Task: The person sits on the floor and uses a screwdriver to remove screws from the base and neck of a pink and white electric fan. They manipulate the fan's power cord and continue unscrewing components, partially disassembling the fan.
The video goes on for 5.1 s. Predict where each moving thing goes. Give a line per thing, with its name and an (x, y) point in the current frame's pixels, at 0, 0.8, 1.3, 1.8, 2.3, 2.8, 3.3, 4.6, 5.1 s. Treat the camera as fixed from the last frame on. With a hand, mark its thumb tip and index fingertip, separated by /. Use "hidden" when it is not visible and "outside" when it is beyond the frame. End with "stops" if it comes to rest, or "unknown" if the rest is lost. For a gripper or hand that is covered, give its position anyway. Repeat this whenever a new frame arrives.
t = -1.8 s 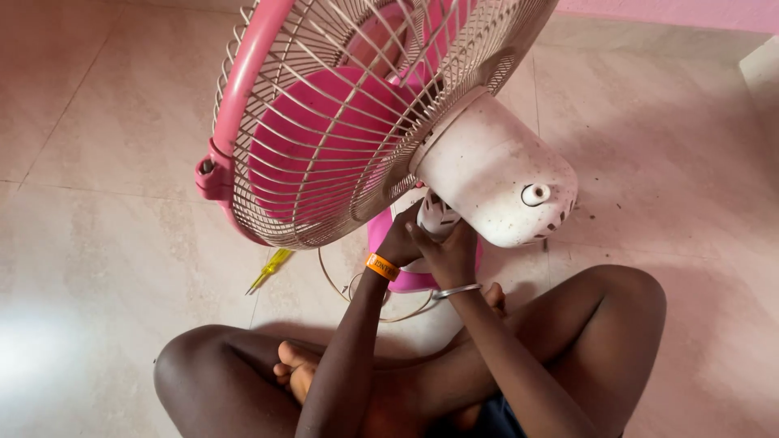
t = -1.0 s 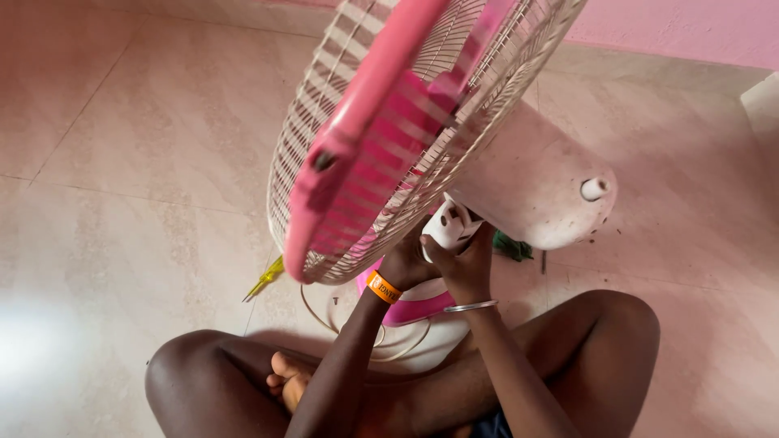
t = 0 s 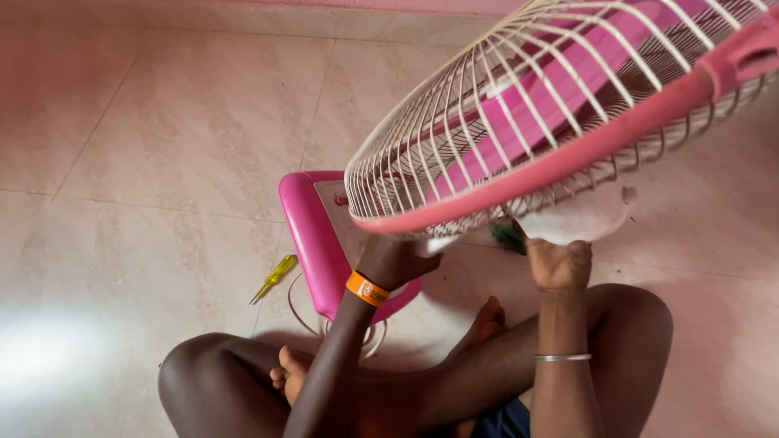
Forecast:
pink and white table fan: (511, 164) (482, 171) (478, 177) (480, 192) (485, 193) (483, 188) (482, 192) (469, 186) (470, 190)
left hand: (437, 257)/(429, 227) (404, 254)/(408, 215) (402, 252)/(405, 217) (396, 250)/(400, 218) (396, 246)/(400, 215) (418, 257)/(411, 213) outside/(530, 412) (446, 265)/(448, 260) (404, 222)/(411, 220)
right hand: (578, 254)/(575, 193) (526, 244)/(522, 211) (520, 248)/(511, 219) (501, 241)/(501, 229) (487, 239)/(486, 235) (482, 241)/(483, 242) (482, 258)/(480, 257) (528, 252)/(540, 242) (540, 225)/(559, 227)

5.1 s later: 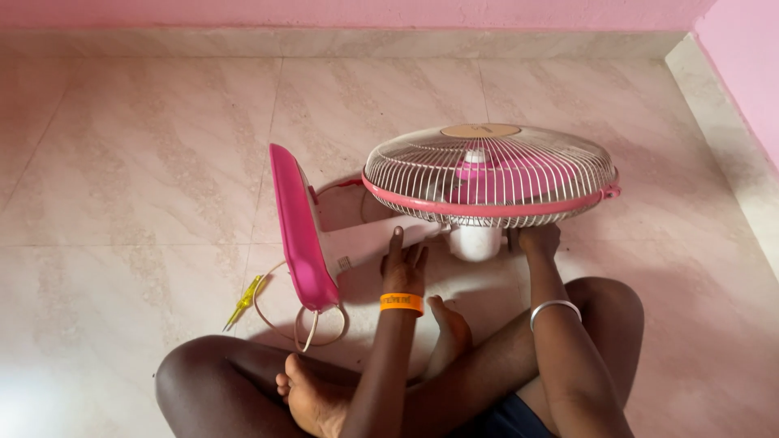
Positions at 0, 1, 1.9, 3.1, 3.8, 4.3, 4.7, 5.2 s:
metal screwdriver shaft: (509, 241) hidden (597, 215) (509, 281) (441, 236) (429, 235) (431, 234) (433, 229)
left hand: (397, 235)/(401, 231) (414, 231)/(411, 223) (385, 221)/(389, 223) (387, 225)/(388, 217) (389, 226)/(389, 218) (388, 226)/(387, 217) (385, 224)/(384, 215) (382, 221)/(381, 215)
right hand: (518, 219)/(536, 220) (555, 200)/(576, 196) (579, 211)/(595, 212) (540, 268)/(517, 255) (442, 231)/(439, 231) (424, 229)/(427, 222) (424, 233)/(430, 220) (481, 231)/(496, 217)

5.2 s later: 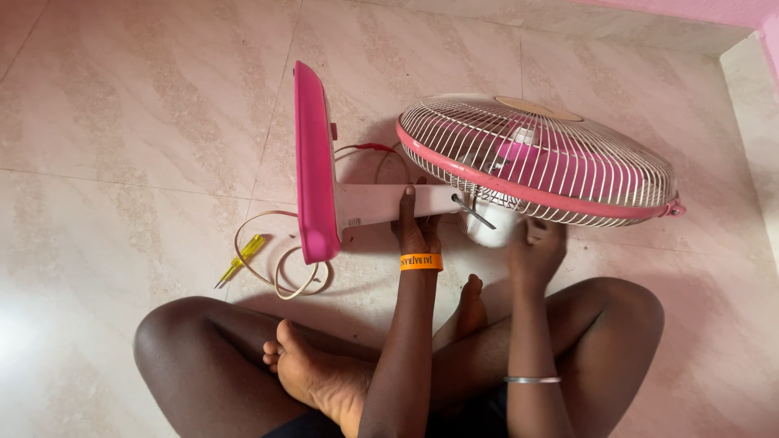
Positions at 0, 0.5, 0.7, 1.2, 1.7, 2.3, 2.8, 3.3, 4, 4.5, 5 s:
pink and white table fan: (489, 176) (484, 175) (478, 175) (470, 170) (465, 171) (484, 175) stops
metal screwdriver shaft: (476, 214) (476, 214) (476, 214) (476, 214) (476, 214) (476, 214) (476, 206) (480, 210) (505, 222) (486, 228) (481, 228)
left hand: (409, 192)/(404, 185) (411, 194)/(417, 183) (421, 191)/(429, 182) (416, 197)/(422, 184) (413, 198)/(419, 184) (431, 198)/(434, 187) (441, 237)/(435, 223) (323, 308)/(327, 289) (314, 282)/(316, 284) (315, 290)/(321, 284) (318, 289)/(322, 287)
right hand: (509, 218)/(526, 206) (473, 222)/(503, 196) (471, 221)/(505, 201) (477, 218)/(515, 187) (479, 219)/(510, 187) (481, 217)/(512, 190) (472, 215)/(496, 196) (465, 203)/(469, 191) (498, 216)/(495, 216) (479, 224)/(475, 221) (474, 225)/(470, 222)

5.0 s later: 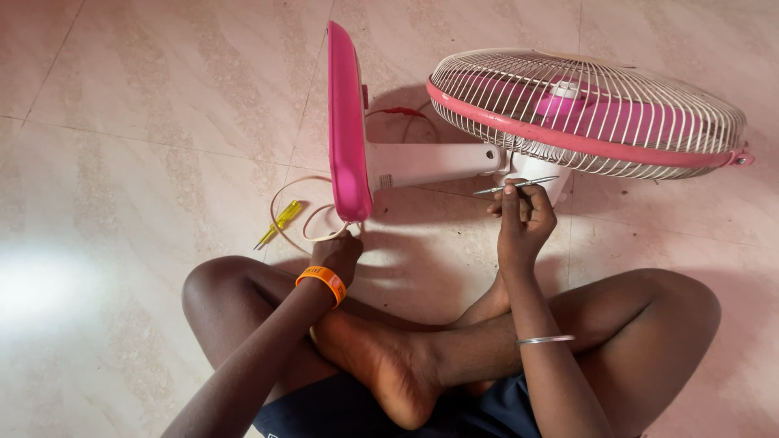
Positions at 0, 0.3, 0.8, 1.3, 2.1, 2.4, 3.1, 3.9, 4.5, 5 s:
metal screwdriver shaft: (516, 185) (515, 184) (427, 233) (410, 238) (411, 241) (508, 244) hidden hidden hidden hidden
left hand: (346, 254)/(351, 253) (361, 256)/(365, 245) (386, 252)/(396, 241) (389, 249)/(391, 243) (391, 257)/(386, 258) (385, 262)/(375, 260) (385, 253)/(382, 260) (383, 252)/(378, 257) (381, 254)/(376, 261) (389, 258)/(378, 271)
right hand: (509, 187)/(505, 186) (507, 188)/(503, 186) (423, 241)/(423, 246) (395, 253)/(402, 252) (401, 247)/(405, 258) (489, 246)/(491, 238) (569, 154)/(560, 152) (552, 145)/(545, 145) (546, 141)/(540, 143) (562, 175)/(569, 176)

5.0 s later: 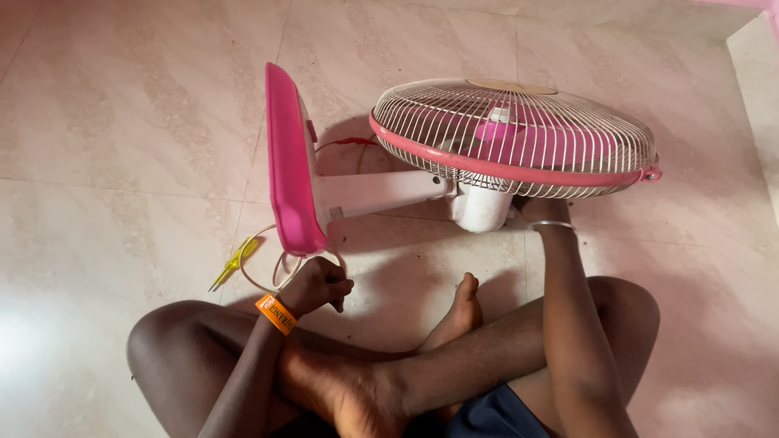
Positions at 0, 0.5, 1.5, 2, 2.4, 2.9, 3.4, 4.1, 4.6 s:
metal screwdriver shaft: hidden hidden (421, 287) (414, 274) (408, 270) (385, 264) (384, 273) (365, 284) (372, 282)
dark screwdriver handle: hidden (462, 230) (387, 274) (368, 270) (365, 270) (355, 270) (356, 268) stops
left hand: (349, 286)/(339, 300) (362, 256)/(358, 275) (367, 251)/(375, 272) (365, 258)/(378, 269) (360, 257)/(375, 269) (347, 256)/(357, 273) (348, 253)/(357, 270) (346, 251)/(357, 267) (343, 245)/(354, 264)
right hand: (510, 188)/(518, 187) (471, 234)/(471, 232) (396, 268)/(389, 269) (413, 245)/(400, 250) (401, 251)/(391, 258) (396, 262)/(391, 257) (382, 279)/(387, 268) (372, 289)/(364, 284) (377, 292)/(379, 260)

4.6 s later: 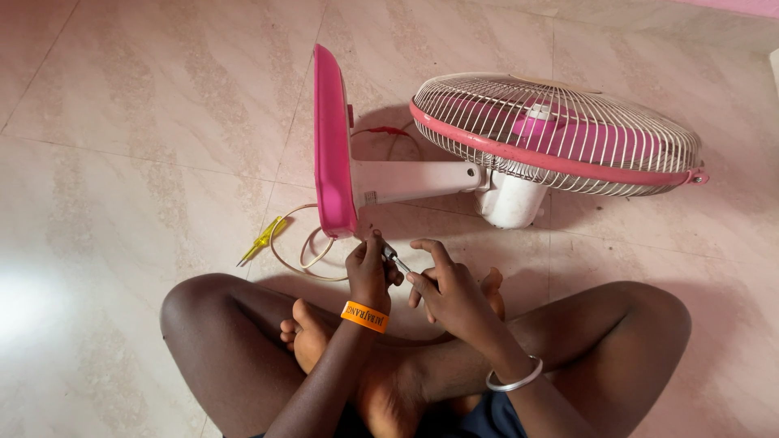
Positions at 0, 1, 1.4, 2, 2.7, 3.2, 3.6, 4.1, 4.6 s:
pink and white table fan: (504, 155) (504, 155) (504, 155) (504, 155) (504, 155) (502, 153) (520, 146) (536, 143) (553, 135)
metal screwdriver shaft: (404, 268) (417, 272) (419, 266) (424, 268) (400, 295) (393, 302) (410, 315) (415, 350) (404, 326)
dark screwdriver handle: (387, 251) (401, 258) (404, 255) (405, 254) (387, 259) (389, 262) (418, 273) (444, 312) (415, 278)
left hand: (375, 231)/(384, 250) (394, 233)/(397, 250) (394, 233)/(399, 254) (392, 232)/(397, 254) (380, 238)/(388, 258) (391, 240)/(396, 261) (423, 251)/(421, 274) (461, 289)/(446, 314) (419, 257)/(418, 281)
right hand: (409, 278)/(412, 247) (414, 278)/(419, 248) (421, 270)/(419, 256) (423, 271)/(426, 275) (427, 223)/(414, 226) (430, 177)/(423, 177) (456, 177)/(448, 177) (497, 173)/(480, 170) (529, 157)/(512, 157)

